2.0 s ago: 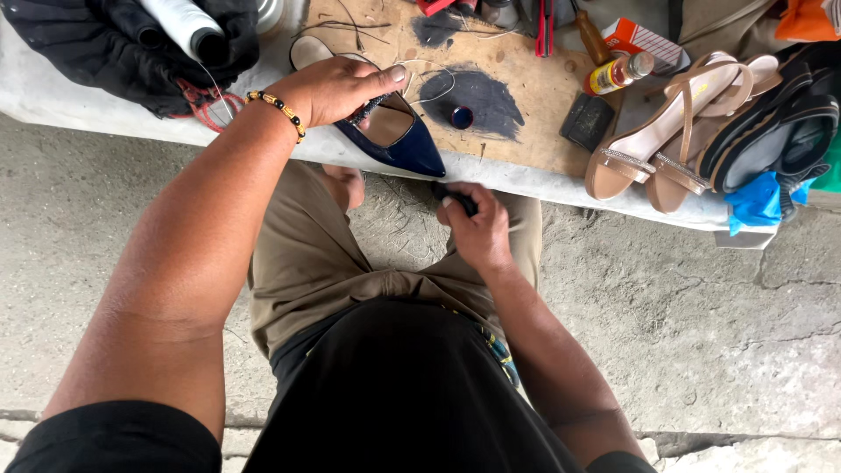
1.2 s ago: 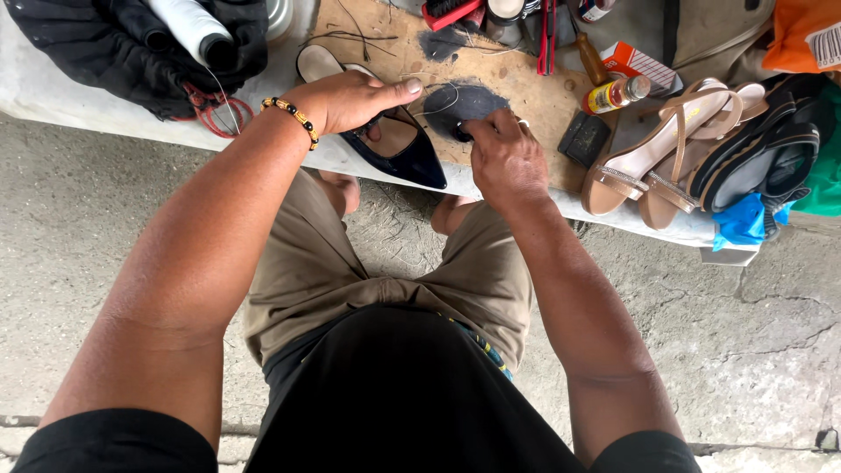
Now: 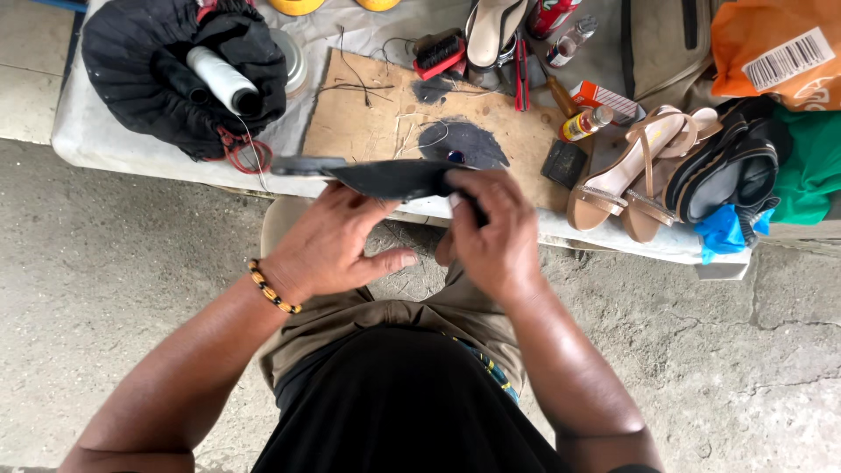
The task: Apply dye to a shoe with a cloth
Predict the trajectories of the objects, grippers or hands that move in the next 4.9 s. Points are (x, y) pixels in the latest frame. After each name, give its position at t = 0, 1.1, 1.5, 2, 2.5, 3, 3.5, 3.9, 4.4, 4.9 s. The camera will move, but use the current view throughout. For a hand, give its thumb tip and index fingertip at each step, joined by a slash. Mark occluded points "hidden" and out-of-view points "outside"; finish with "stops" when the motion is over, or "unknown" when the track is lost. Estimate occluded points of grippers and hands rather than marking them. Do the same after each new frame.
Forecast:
navy pointed flat shoe: (381, 177) (387, 191) (384, 185) (386, 180) (385, 179) (390, 175) (392, 185) (388, 194) stops
small black dye applicator cloth: (470, 204) hidden hidden (391, 224) (465, 200) (421, 218) (470, 202) (490, 200) (501, 196) (478, 202)
left hand: (417, 259)/(414, 176) (420, 254)/(413, 212) (419, 249)/(413, 218) (408, 239)/(381, 245) (426, 246)/(411, 203) (423, 253)/(406, 212) (423, 273)/(413, 194) (411, 283)/(405, 206) (414, 276)/(409, 214) (432, 264)/(416, 224)
right hand: (463, 197)/(454, 178) (456, 198)/(437, 183) (418, 217)/(402, 199) (407, 225)/(380, 211) (456, 201)/(444, 184) (438, 220)/(421, 201) (468, 202)/(451, 175) (489, 191)/(483, 168) (495, 192)/(487, 173) (451, 216)/(435, 195)

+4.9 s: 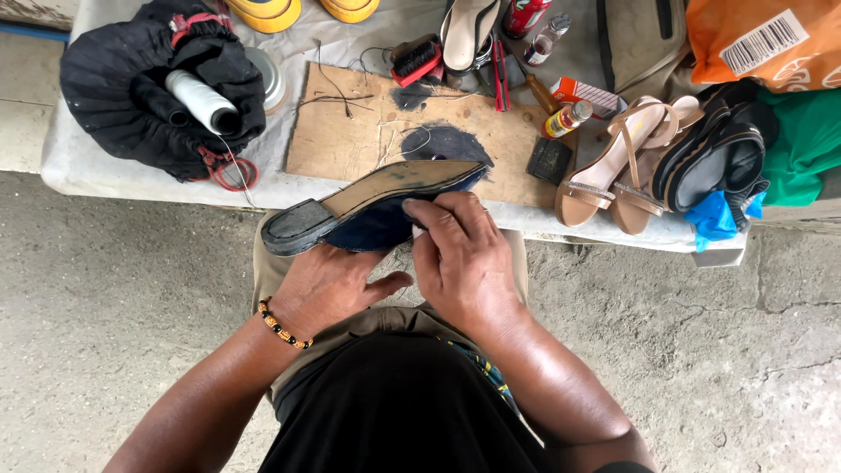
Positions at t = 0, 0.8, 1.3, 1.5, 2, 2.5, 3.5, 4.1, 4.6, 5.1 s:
navy pointed flat shoe: (372, 208) (374, 210) (380, 210) (378, 208) (381, 201) (378, 206) (369, 207) (337, 193) (337, 191) (351, 193)
small black dye applicator cloth: (458, 207) (424, 218) (415, 224) (431, 216) (400, 235) (442, 210) (487, 197) (465, 167) (447, 167) (459, 173)
left hand: (417, 272)/(399, 234) (405, 264)/(397, 254) (409, 256)/(401, 246) (403, 259)/(394, 254) (401, 254)/(397, 254) (402, 270)/(386, 254) (396, 267)/(387, 242) (385, 254)/(365, 204) (385, 247)/(367, 201) (394, 253)/(374, 220)
right hand: (431, 223)/(414, 204) (437, 221)/(413, 205) (430, 226)/(406, 212) (428, 221)/(409, 204) (408, 232)/(386, 217) (451, 218)/(427, 201) (490, 201)/(475, 188) (473, 175)/(460, 163) (457, 172)/(444, 165) (455, 169)/(438, 155)

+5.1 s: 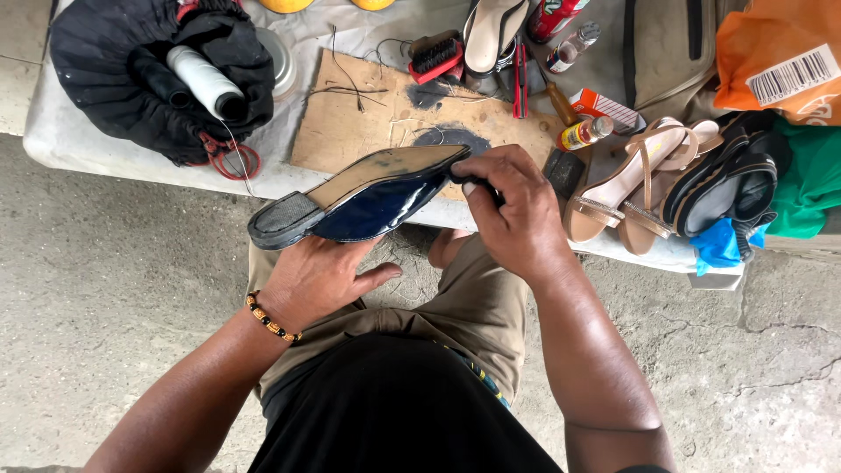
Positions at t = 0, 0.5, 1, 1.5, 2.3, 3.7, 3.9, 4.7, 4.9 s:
navy pointed flat shoe: (363, 196) (362, 203) (367, 203) (367, 204) (376, 203) (410, 178) stops
small black dye applicator cloth: (478, 185) (487, 184) (483, 201) (486, 195) (417, 218) (543, 192) (515, 179) (479, 205) (470, 211)
left hand: (404, 262)/(384, 225) (401, 269)/(383, 235) (404, 268)/(388, 240) (400, 269)/(387, 246) (411, 261)/(399, 248) (383, 289)/(382, 182) (407, 296)/(403, 189) (434, 306)/(415, 200) (445, 317)/(420, 189)
right hand: (475, 180)/(458, 165) (486, 185)/(467, 169) (479, 198)/(463, 183) (483, 197)/(466, 179) (433, 222)/(410, 203) (523, 184)/(516, 167) (507, 173)/(503, 155) (429, 228)/(411, 201) (461, 202)/(450, 177)

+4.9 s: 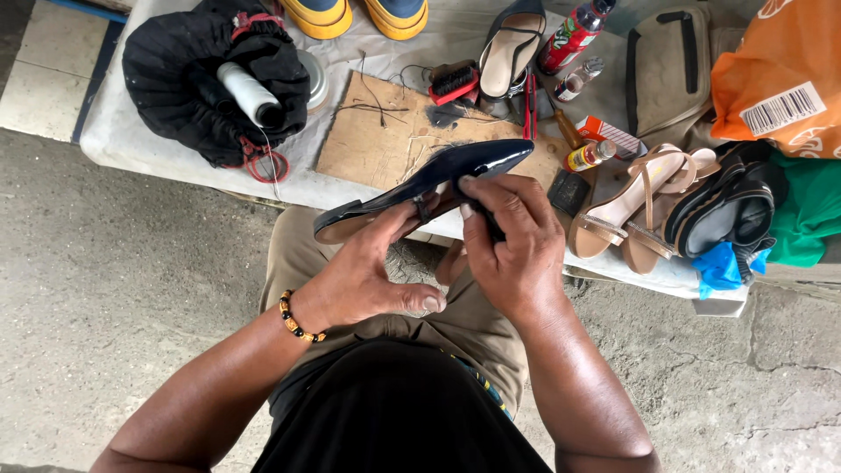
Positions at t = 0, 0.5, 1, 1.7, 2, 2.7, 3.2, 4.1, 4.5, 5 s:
navy pointed flat shoe: (427, 185) (429, 189) (427, 191) (425, 191) (432, 193) (443, 184) (436, 182) (441, 168) (452, 179) (450, 186)
small black dye applicator cloth: (480, 213) hidden hidden hidden (520, 205) (509, 215) (450, 212) (496, 214) (516, 206) hidden
left hand: (453, 306)/(435, 193) (453, 306)/(439, 198) (456, 306)/(443, 201) (455, 305)/(439, 204) (440, 297)/(432, 193) (420, 266)/(427, 176) (452, 296)/(443, 192) (356, 207)/(413, 167) (389, 243)/(420, 169) (411, 267)/(422, 175)
right hand: (472, 204)/(463, 180) (460, 219)/(431, 204) (460, 218)/(432, 210) (472, 214)/(442, 207) (516, 202)/(493, 181) (498, 205)/(495, 185) (463, 209)/(443, 188) (481, 223)/(474, 205) (505, 197)/(496, 177) (505, 178)/(489, 164)

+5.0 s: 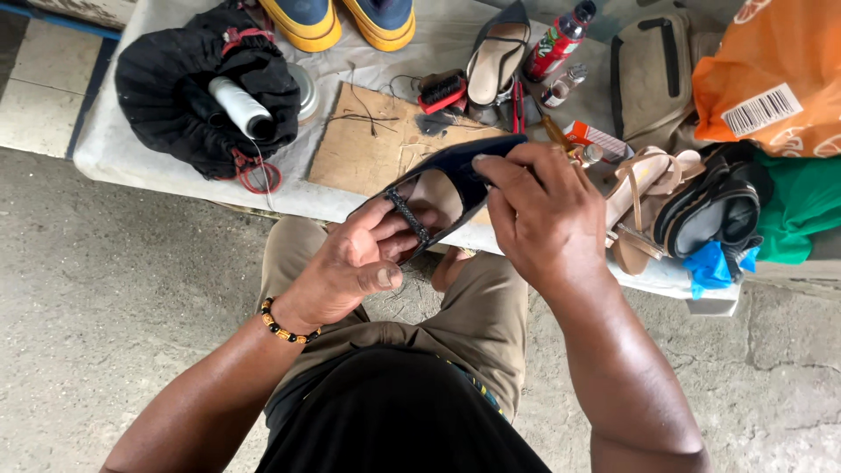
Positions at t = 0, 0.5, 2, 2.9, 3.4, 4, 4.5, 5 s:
navy pointed flat shoe: (440, 192) (439, 187) (435, 156) (416, 135) (408, 133) (390, 129) (392, 131) (361, 141)
small black dye applicator cloth: hidden hidden (487, 234) (457, 248) (425, 255) (447, 256) (455, 249) (462, 278)
left hand: (404, 272)/(413, 183) (408, 275)/(416, 186) (313, 183)/(408, 168) (281, 173)/(393, 145) (263, 165)/(385, 135) (252, 166)/(373, 131) (256, 170)/(376, 135) (236, 181)/(358, 152)
right hand: (493, 183)/(477, 170) (494, 202)/(475, 200) (469, 241)/(464, 224) (449, 246)/(455, 235) (433, 256)/(425, 248) (430, 261)/(424, 241) (439, 251)/(432, 235) (448, 283)/(436, 265)

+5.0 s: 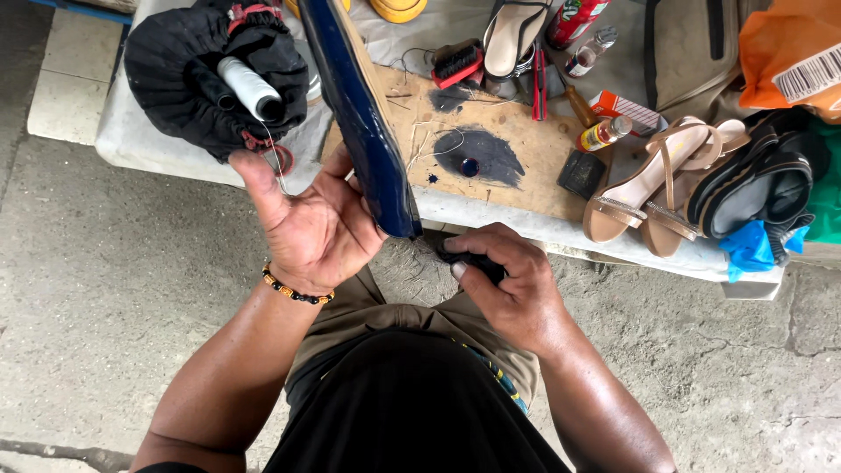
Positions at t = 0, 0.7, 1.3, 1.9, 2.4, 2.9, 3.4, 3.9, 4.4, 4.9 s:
navy pointed flat shoe: (364, 118) (420, 151) (436, 219) (437, 206) (439, 198) (441, 200) (439, 201) (440, 204) (438, 203) (450, 224)
small black dye applicator cloth: (473, 261) (524, 250) (482, 186) (502, 192) (489, 191) (495, 211) (497, 198) (481, 212) (463, 214) (464, 198)
left hand: (239, 163)/(361, 130) (378, 166)/(404, 129) (418, 258)/(428, 250) (415, 294)/(437, 242) (435, 314)/(451, 252) (438, 323)/(451, 255) (438, 324)/(452, 258) (431, 322)/(446, 259) (426, 318)/(442, 257) (425, 263)/(467, 241)
right hand: (458, 266)/(446, 248) (508, 251)/(506, 237) (488, 186)/(466, 165) (503, 202)/(479, 180) (480, 201)/(456, 187) (491, 210)/(470, 200) (491, 202)/(474, 184) (481, 208)/(461, 193) (481, 217)/(460, 210) (486, 186)/(449, 190)

